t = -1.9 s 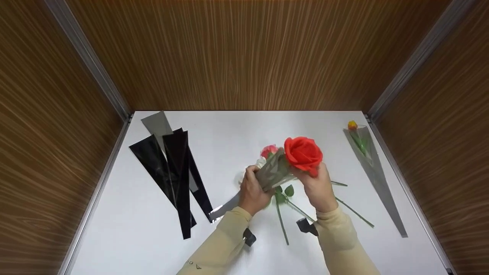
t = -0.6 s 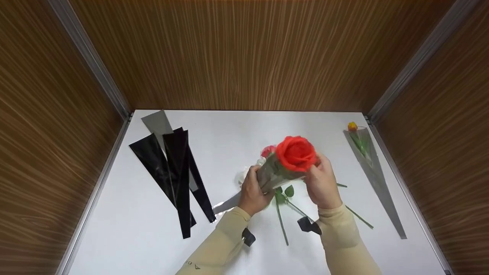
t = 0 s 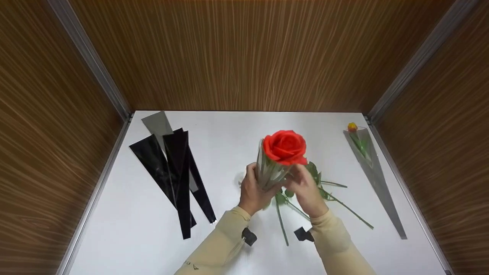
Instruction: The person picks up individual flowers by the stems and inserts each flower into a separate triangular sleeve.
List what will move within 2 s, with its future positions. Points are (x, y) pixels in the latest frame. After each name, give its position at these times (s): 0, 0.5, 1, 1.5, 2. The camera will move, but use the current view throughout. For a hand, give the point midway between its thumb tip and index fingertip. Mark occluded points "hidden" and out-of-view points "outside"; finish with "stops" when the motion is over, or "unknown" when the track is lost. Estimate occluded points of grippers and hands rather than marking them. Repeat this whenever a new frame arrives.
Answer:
large red rose: (284, 149) (295, 138) (299, 134) (288, 142) hidden
translucent grey triangular sleeve: (270, 175) (274, 165) (277, 163) (271, 181) hidden
left hand: (275, 172) (278, 170) (279, 165) (289, 162) unknown

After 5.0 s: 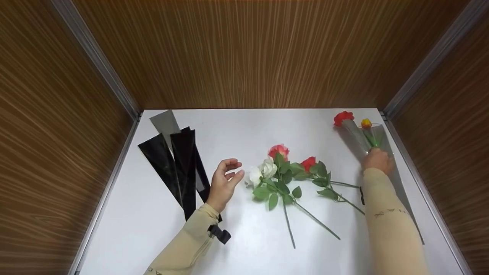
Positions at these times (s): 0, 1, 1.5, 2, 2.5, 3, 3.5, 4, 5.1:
large red rose: (344, 118) (335, 122) stops
translucent grey triangular sleeve: (361, 147) (354, 151) (355, 151) (356, 152) (363, 164) stops
left hand: (245, 164) (245, 166) (242, 167) (234, 170) (220, 175) (208, 177) (195, 185) (190, 191) (186, 189)
right hand: (374, 154) (360, 162) (357, 162) (355, 160) (360, 158) (361, 164) (350, 172) (343, 175) (337, 178)

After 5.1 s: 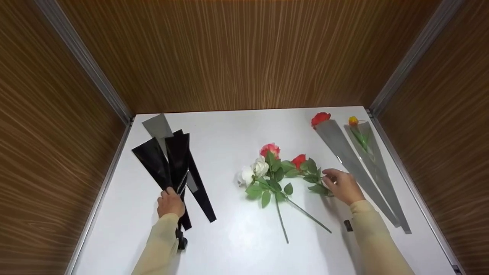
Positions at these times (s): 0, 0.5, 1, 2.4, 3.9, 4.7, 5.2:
black triangular sleeve: (179, 170) (177, 169) (183, 169) (251, 177) (267, 168) (274, 163) hidden
left hand: (180, 191) (178, 191) (181, 181) (254, 163) (266, 185) (262, 191) unknown
right hand: (326, 174) (327, 173) (327, 173) (261, 174) (284, 142) (294, 136) unknown

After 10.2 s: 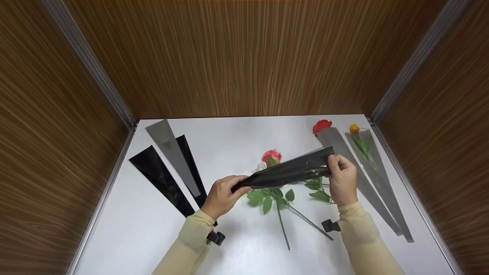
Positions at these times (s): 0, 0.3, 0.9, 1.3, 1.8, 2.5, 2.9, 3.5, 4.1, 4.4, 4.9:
black triangular sleeve: (289, 172) (290, 171) (284, 184) (286, 184) (287, 187) (284, 188) (284, 190) (284, 189) (287, 196) (290, 190) (294, 190)
left hand: (254, 181) (253, 181) (250, 187) (250, 186) (251, 187) (256, 188) (255, 189) (254, 189) (257, 193) (253, 199) (248, 200)
right hand: (334, 158) (337, 157) (327, 176) (329, 177) (330, 180) (328, 181) (326, 182) (328, 182) (328, 180) (334, 177) (338, 176)

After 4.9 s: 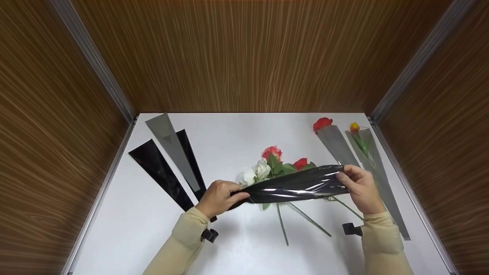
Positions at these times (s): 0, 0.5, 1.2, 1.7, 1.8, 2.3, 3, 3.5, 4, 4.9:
left hand: (249, 195) (252, 192) (250, 191) (251, 192) (251, 192) (250, 192) (249, 195) (252, 188) (269, 184) (269, 182)
right hand: (339, 173) (338, 171) (336, 171) (337, 172) (337, 172) (335, 171) (335, 171) (338, 170) (330, 169) (328, 172)

